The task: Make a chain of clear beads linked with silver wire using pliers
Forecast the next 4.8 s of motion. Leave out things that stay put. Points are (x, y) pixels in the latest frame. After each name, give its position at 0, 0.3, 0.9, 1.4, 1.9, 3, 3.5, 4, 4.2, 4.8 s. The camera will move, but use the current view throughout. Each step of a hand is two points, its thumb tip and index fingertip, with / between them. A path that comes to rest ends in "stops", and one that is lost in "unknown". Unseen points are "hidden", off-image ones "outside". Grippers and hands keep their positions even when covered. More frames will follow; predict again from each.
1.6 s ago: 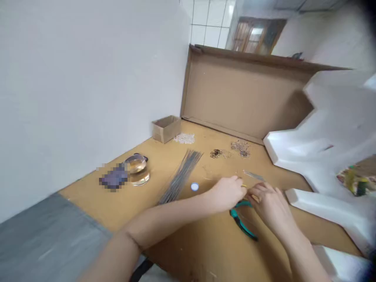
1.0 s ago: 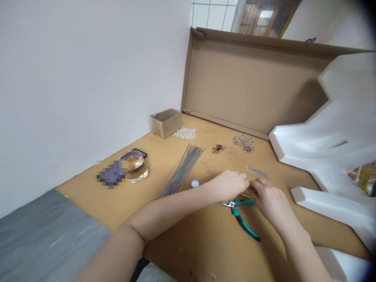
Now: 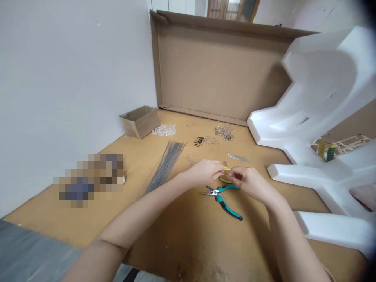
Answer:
short thin silver wire: (227, 173) (228, 172) (231, 172) (232, 169) (230, 168) (237, 157) (244, 158) (238, 170) (238, 175) (232, 173)
left hand: (222, 174)/(221, 178) (223, 171)/(222, 174) (225, 169)/(223, 173) (227, 163)/(225, 169) (230, 169)/(226, 174) (229, 157)/(232, 158) (226, 154)/(234, 157) (234, 169)/(225, 172) (234, 176)/(225, 176) (230, 175)/(222, 175)
right hand: (233, 178)/(231, 182) (231, 176)/(233, 179) (236, 177)/(239, 179) (239, 175)/(240, 176) (235, 171)/(233, 172) (253, 163)/(246, 161) (259, 164)/(255, 170) (253, 174)/(253, 182) (243, 181)/(248, 188) (236, 178)/(242, 183)

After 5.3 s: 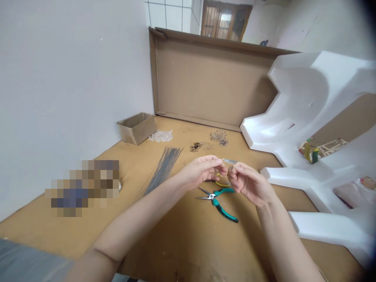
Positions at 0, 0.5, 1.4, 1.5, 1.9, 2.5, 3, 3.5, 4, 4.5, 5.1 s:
short thin silver wire: (228, 163) (227, 158) (228, 164) (228, 166) (229, 168) (223, 163) (225, 168) (210, 199) (205, 205) (205, 208) (206, 209)
left hand: (221, 161)/(223, 167) (221, 160)/(223, 170) (225, 165)/(223, 169) (225, 167)/(222, 172) (224, 168)/(222, 173) (218, 160)/(218, 165) (216, 167)/(216, 171) (205, 194)/(207, 198) (205, 198)/(206, 202) stops
right hand: (236, 168)/(236, 173) (235, 164)/(234, 169) (235, 168)/(234, 173) (234, 170)/(234, 175) (233, 169)/(237, 175) (234, 164)/(230, 166) (238, 166)/(233, 171) (214, 202)/(213, 202) (211, 207)/(209, 207) (213, 203)/(210, 202) (212, 204)/(210, 203)

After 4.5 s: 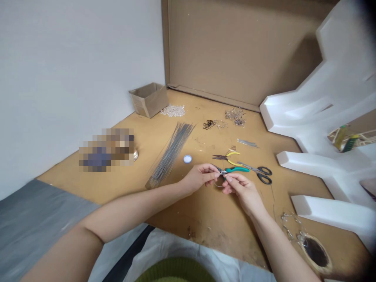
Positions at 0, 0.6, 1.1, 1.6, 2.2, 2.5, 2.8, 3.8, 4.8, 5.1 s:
short thin silver wire: (220, 182) (220, 183) (221, 185) (223, 176) (217, 181) (218, 182) (218, 177) (220, 174) (227, 165) (228, 165)
left hand: (221, 175)/(219, 175) (221, 176)/(219, 176) (222, 176)/(220, 181) (214, 163)/(213, 166) (218, 172)/(213, 176) (216, 169)/(213, 174) (212, 165)/(212, 168) (215, 161)/(212, 168) (181, 146)/(181, 145) (181, 146)/(180, 145)
right hand: (228, 179)/(225, 177) (227, 179)/(224, 178) (229, 180)/(224, 182) (240, 175)/(237, 176) (227, 196)/(216, 193) (225, 207)/(214, 198) (226, 203)/(220, 189) (229, 191)/(224, 185) (227, 183)/(223, 180) (227, 184)/(223, 180)

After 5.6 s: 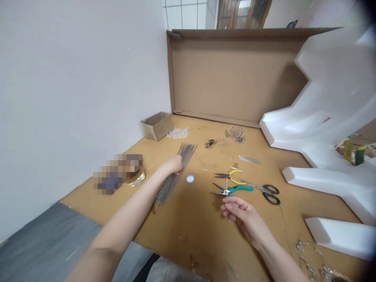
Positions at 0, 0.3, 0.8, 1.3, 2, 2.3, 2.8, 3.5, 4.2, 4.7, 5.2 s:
short thin silver wire: (226, 186) (226, 186) (225, 189) (227, 187) (222, 184) (215, 171) (198, 161) hidden hidden hidden hidden
long straight silver wire: hidden (180, 164) (185, 148) (212, 179) (189, 171) (180, 162) (191, 165) (214, 166) (218, 162) stops
left hand: (182, 166)/(182, 169) (181, 168)/(181, 170) (182, 155)/(183, 154) (214, 171)/(209, 171) (193, 158)/(192, 157) (182, 160)/(183, 159) (192, 155)/(192, 155) (185, 164)/(184, 164) (184, 167)/(182, 165) (181, 166)/(181, 169) (177, 162)/(178, 165)
right hand: (226, 205)/(223, 202) (226, 204)/(223, 202) (226, 203)/(223, 206) (224, 204)/(223, 205) (220, 202)/(221, 202) (216, 179)/(218, 180) (202, 166)/(202, 168) (213, 168)/(213, 169) stops

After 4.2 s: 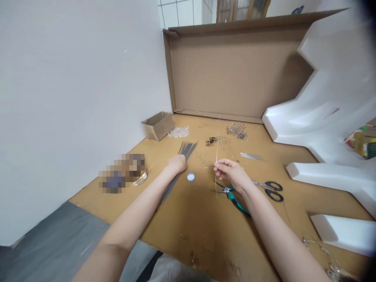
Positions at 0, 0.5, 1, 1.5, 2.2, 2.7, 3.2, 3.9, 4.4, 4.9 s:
long straight silver wire: (217, 159) (217, 158) (215, 158) (215, 158) (217, 148) (217, 139) (214, 140) (222, 151) (240, 149) (232, 156)
long straight silver wire: hidden (179, 165) (174, 167) (175, 165) (196, 142) (216, 139) (214, 140) (221, 151) (238, 149) (231, 157)
left hand: (185, 165)/(183, 164) (181, 165)/(181, 167) (177, 161)/(178, 163) (176, 159)/(179, 162) (196, 147)/(196, 148) (218, 149)/(215, 150) (217, 147)/(215, 148) (216, 147)/(218, 146) (230, 171)/(230, 168) (228, 173)/(226, 176)
right hand: (215, 164)/(215, 166) (215, 165)/(215, 166) (214, 165)/(214, 167) (214, 165)/(215, 167) (214, 165)/(215, 166) (218, 163)/(218, 164) (216, 164)/(217, 166) (226, 158)/(225, 148) (237, 153)/(236, 152) (227, 162)/(226, 163)

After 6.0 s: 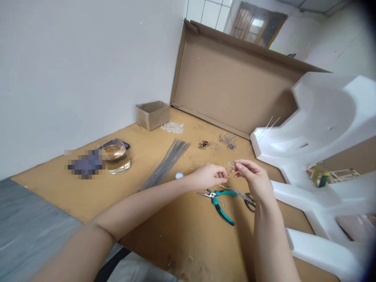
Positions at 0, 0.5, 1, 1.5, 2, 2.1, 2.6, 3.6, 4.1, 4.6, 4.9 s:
long straight silver wire: (242, 158) (232, 160) (237, 165) (234, 167) (229, 165) (229, 165) (231, 165) (231, 165) (226, 157) (225, 157) (222, 155)
long straight silver wire: (240, 158) (231, 160) (236, 165) (233, 167) (228, 166) (228, 166) (230, 165) (230, 166) (224, 158) (224, 158) (221, 156)
left hand: (227, 181)/(226, 181) (220, 181)/(220, 182) (224, 195)/(220, 191) (218, 197)/(216, 194) (228, 170)/(226, 173) (228, 170)/(225, 173) (228, 172)/(227, 175) (227, 171)/(226, 174) (223, 162)/(220, 163) (223, 163)/(219, 164) (221, 160)/(218, 161)
right hand: (237, 166)/(234, 163) (229, 165)/(227, 167) (238, 164)/(237, 165) (236, 164)/(236, 163) (227, 169)/(227, 169) (227, 170)/(226, 169) (232, 165)/(229, 166) (231, 166)/(229, 167) unknown

